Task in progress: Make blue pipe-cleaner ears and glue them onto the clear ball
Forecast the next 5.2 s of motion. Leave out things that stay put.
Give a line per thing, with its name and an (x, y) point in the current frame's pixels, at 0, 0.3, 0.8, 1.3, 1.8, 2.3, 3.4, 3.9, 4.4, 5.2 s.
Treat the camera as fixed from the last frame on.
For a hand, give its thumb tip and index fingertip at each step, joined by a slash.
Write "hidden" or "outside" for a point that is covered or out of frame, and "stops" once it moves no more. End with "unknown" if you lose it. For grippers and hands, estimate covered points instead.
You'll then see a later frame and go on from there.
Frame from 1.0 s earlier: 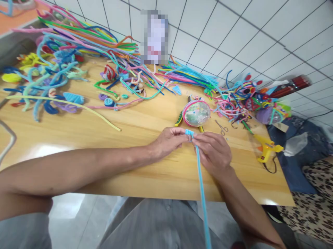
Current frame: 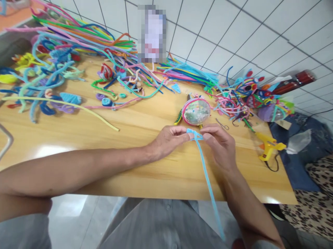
left hand: (197, 135)/(191, 140) (197, 138)/(188, 145) (195, 141)/(189, 148) (197, 142)/(188, 149) (198, 136)/(193, 141) (199, 134)/(194, 136) (195, 131)/(188, 136) (202, 137)/(192, 136) (199, 135)/(193, 133) (199, 136)/(191, 135)
right hand: (203, 135)/(200, 134) (195, 136)/(194, 136) (195, 137)/(195, 138) (194, 139)/(195, 140) (196, 135)/(199, 133) (190, 139)/(196, 143) (188, 143)/(191, 143) (189, 139)/(195, 141) (190, 140)/(196, 142) (196, 136)/(200, 135)

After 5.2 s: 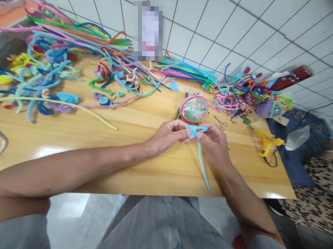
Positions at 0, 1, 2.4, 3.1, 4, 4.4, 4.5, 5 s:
light blue pipe cleaner with woven end: (195, 131) (194, 136) (191, 137) (192, 133) (191, 141) (189, 139) (188, 136) (189, 130)
left hand: (197, 133)/(189, 132) (195, 134)/(190, 136) (194, 132)/(190, 136) (195, 138)/(193, 134) (192, 143)/(187, 146) (189, 139)/(183, 143) (188, 137)/(184, 141) (193, 131)/(188, 133)
right hand: (194, 133)/(198, 132) (187, 138)/(194, 134) (192, 139)/(190, 130) (196, 132)/(195, 135) (192, 132)/(189, 132) (193, 136)/(190, 135) (192, 138)/(189, 135) (192, 141)/(186, 140)

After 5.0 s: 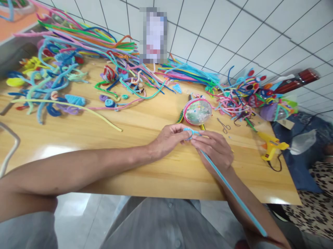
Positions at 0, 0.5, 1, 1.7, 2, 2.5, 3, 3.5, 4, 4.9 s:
right hand: (195, 143)/(189, 143) (197, 142)/(192, 143) (201, 140)/(196, 138) (194, 140)/(196, 147) (194, 141)/(196, 147) (192, 141)/(195, 146) (193, 140)/(194, 145) (197, 137)/(199, 137) (194, 140)/(197, 141) (192, 139)/(196, 144)

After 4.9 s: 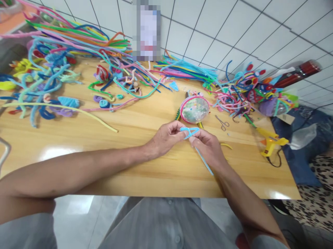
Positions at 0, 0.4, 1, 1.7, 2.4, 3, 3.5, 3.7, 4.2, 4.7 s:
light blue pipe cleaner with woven end: (190, 132) (199, 131) (243, 89) (243, 83) (242, 97) (240, 91) (237, 86) (237, 87) (230, 101) (228, 85)
left hand: (191, 133)/(185, 134) (201, 132)/(194, 134) (270, 76)/(230, 101) (267, 72)/(226, 100) (281, 68)/(230, 95) (267, 69)/(233, 93) (266, 88)/(230, 89) (263, 86)/(231, 96) (251, 103)/(224, 109) (250, 82)/(220, 95)
right hand: (188, 138)/(193, 142) (194, 134)/(198, 139) (237, 98)/(239, 111) (237, 92)/(235, 101) (252, 95)/(251, 80) (243, 87)/(237, 82) (233, 90)/(232, 78) (233, 90)/(232, 79) (235, 90)/(234, 92) (232, 100)/(236, 95)

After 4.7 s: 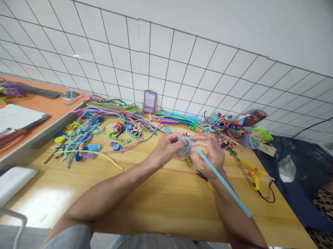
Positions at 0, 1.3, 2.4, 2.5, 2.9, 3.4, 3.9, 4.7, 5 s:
left hand: (193, 142)/(186, 145) (188, 134)/(184, 139) (193, 143)/(186, 145) (193, 143)/(188, 143) (193, 143)/(191, 142) (189, 136)/(186, 139) stops

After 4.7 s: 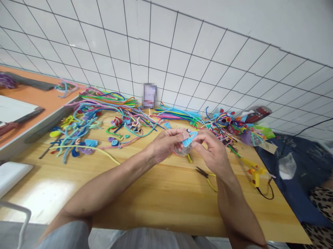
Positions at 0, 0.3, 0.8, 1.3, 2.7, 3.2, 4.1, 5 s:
left hand: (192, 134)/(187, 139) (193, 135)/(188, 140) (191, 134)/(187, 135) (193, 136)/(189, 137) (190, 132)/(186, 136) (193, 135)/(188, 137) (193, 136)/(189, 142) (197, 140)/(192, 141)
right hand: (193, 141)/(192, 145) (194, 140)/(192, 144) (190, 139)/(189, 136) (190, 140)/(189, 145) (192, 139)/(192, 138) (189, 139)/(189, 140) (190, 140)/(192, 144) (191, 142)/(190, 133)

